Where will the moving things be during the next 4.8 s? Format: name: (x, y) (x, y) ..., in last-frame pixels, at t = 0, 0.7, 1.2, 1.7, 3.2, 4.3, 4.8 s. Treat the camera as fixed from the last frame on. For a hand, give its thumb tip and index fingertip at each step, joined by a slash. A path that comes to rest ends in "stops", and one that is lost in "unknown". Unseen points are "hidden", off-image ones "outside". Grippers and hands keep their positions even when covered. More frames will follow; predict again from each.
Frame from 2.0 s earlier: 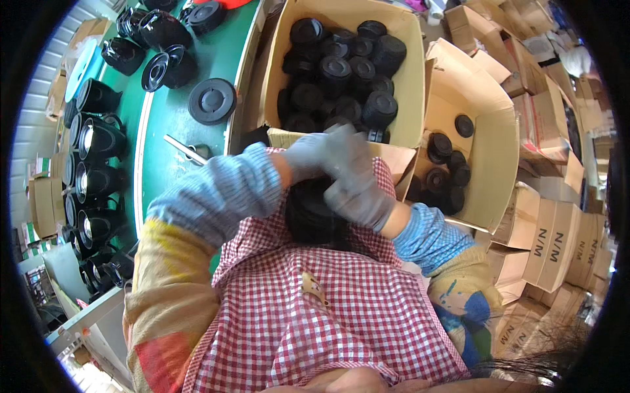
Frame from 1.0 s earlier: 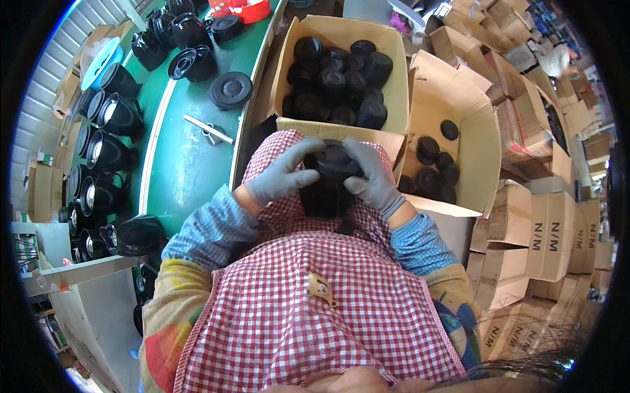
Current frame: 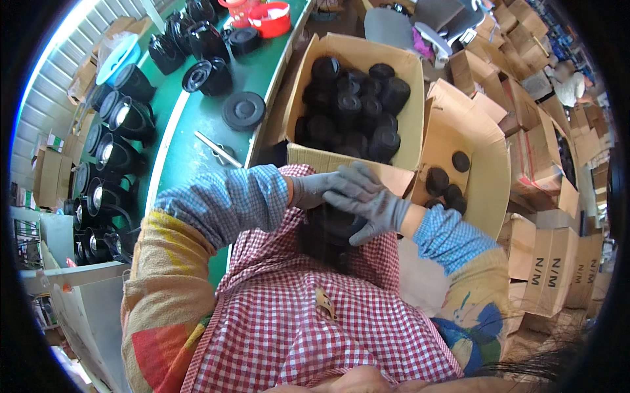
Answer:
round black plastic cap: (340, 216) (333, 211) (333, 211) (333, 211) (332, 223) (328, 217) (317, 207)
metal T-handle socket wrench: (219, 150) (219, 150) (265, 156) (339, 195) (332, 204) (337, 200) (333, 193)
left hand: (344, 208)/(366, 198) (226, 143)/(229, 126) (238, 169)/(234, 163) (320, 195)/(321, 182) (328, 191)/(323, 194) (317, 165)/(323, 151) (388, 244)/(380, 234)
right hand: (352, 243)/(326, 199) (379, 179)/(371, 152) (340, 193)/(338, 148) (358, 201)/(347, 177) (353, 213)/(328, 191) (339, 200)/(336, 192) (345, 175)/(333, 178)

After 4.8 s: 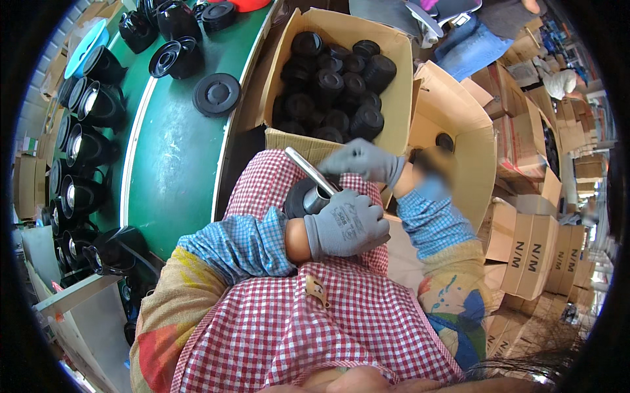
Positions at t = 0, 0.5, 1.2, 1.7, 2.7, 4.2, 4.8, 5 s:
black thermos jug body: hidden hidden hidden (311, 231) hidden (317, 215) (317, 214) (319, 195)
round black plastic cap: (303, 199) (304, 189) (311, 178) (313, 196) hidden (329, 176) (335, 175) (241, 103)
metal T-handle socket wrench: (320, 186) (323, 187) (329, 176) (383, 137) (185, 152) (187, 143) stops
left hand: (378, 241)/(371, 230) (365, 250)/(367, 242) (357, 242)/(350, 234) (297, 239)/(299, 187) (307, 219)/(316, 199) (286, 122)/(313, 125) (329, 188)/(334, 159) (201, 116)/(200, 97)
right hand: (335, 168)/(321, 170) (305, 167)/(307, 170) (318, 153)/(323, 155) (398, 134)/(388, 154) (193, 156)/(195, 146) (387, 167)/(359, 145) (372, 155)/(349, 136) (350, 170)/(354, 137)

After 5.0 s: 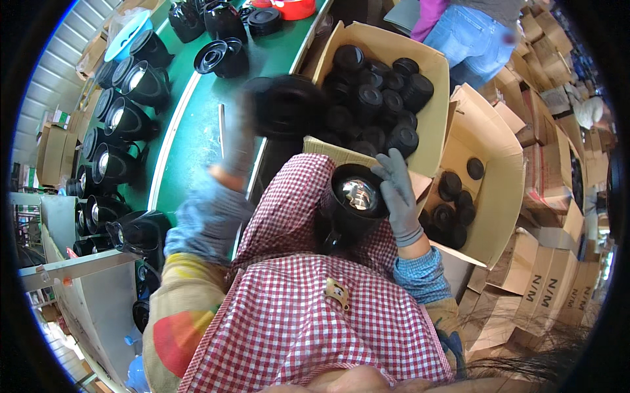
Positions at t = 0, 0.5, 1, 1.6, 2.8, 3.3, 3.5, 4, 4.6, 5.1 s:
black thermos jug body: (351, 204) (333, 229) (334, 209) (341, 213) (336, 245) (335, 248) (336, 247) (340, 246) stops
round black plastic cap: (285, 106) (182, 186) hidden hidden (185, 191) stops
round black plastic cap: (211, 56) (211, 56) (220, 56) (262, 54) (351, 218) (351, 223) (354, 220) (354, 217) (352, 211) (353, 211)
left hand: (247, 114)/(247, 95) (173, 157)/(170, 164) (204, 63)/(203, 76) (232, 52)/(237, 43) (341, 202)/(351, 206) (339, 214)/(353, 211) (341, 220)/(354, 210) (337, 216)/(351, 203) (343, 203)/(355, 197) (334, 207)/(349, 199)
right hand: (384, 184)/(391, 153) (345, 237)/(339, 211) (341, 225)/(342, 193) (386, 165)/(398, 132) (362, 212)/(370, 217) (360, 213)/(365, 217) (362, 214)/(359, 212) (363, 218)/(358, 195) (363, 207)/(368, 182) (372, 184)/(389, 133)

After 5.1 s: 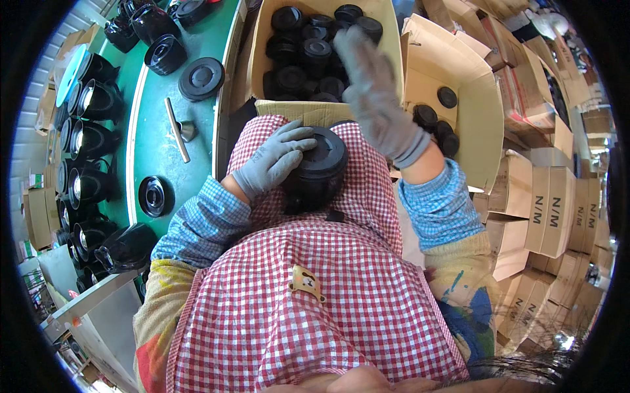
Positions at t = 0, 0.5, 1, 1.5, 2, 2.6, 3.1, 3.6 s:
black thermos jug body: (313, 193) (312, 203) (311, 197) (311, 194) (293, 200) hidden hidden hidden
left hand: (298, 155)/(313, 145) (303, 163)/(315, 149) (293, 134)/(307, 118) (328, 140)/(338, 129) (339, 140)/(336, 136) (350, 148)/(343, 140) (352, 143)/(342, 139) (313, 143)/(322, 143)
right hand: (325, 116)/(329, 60) (280, 171)/(280, 116) (328, 124)/(327, 77) (329, 184)/(302, 142) (304, 207)/(272, 186) (282, 210)/(259, 186) (282, 204)/(257, 182) (319, 204)/(281, 183)

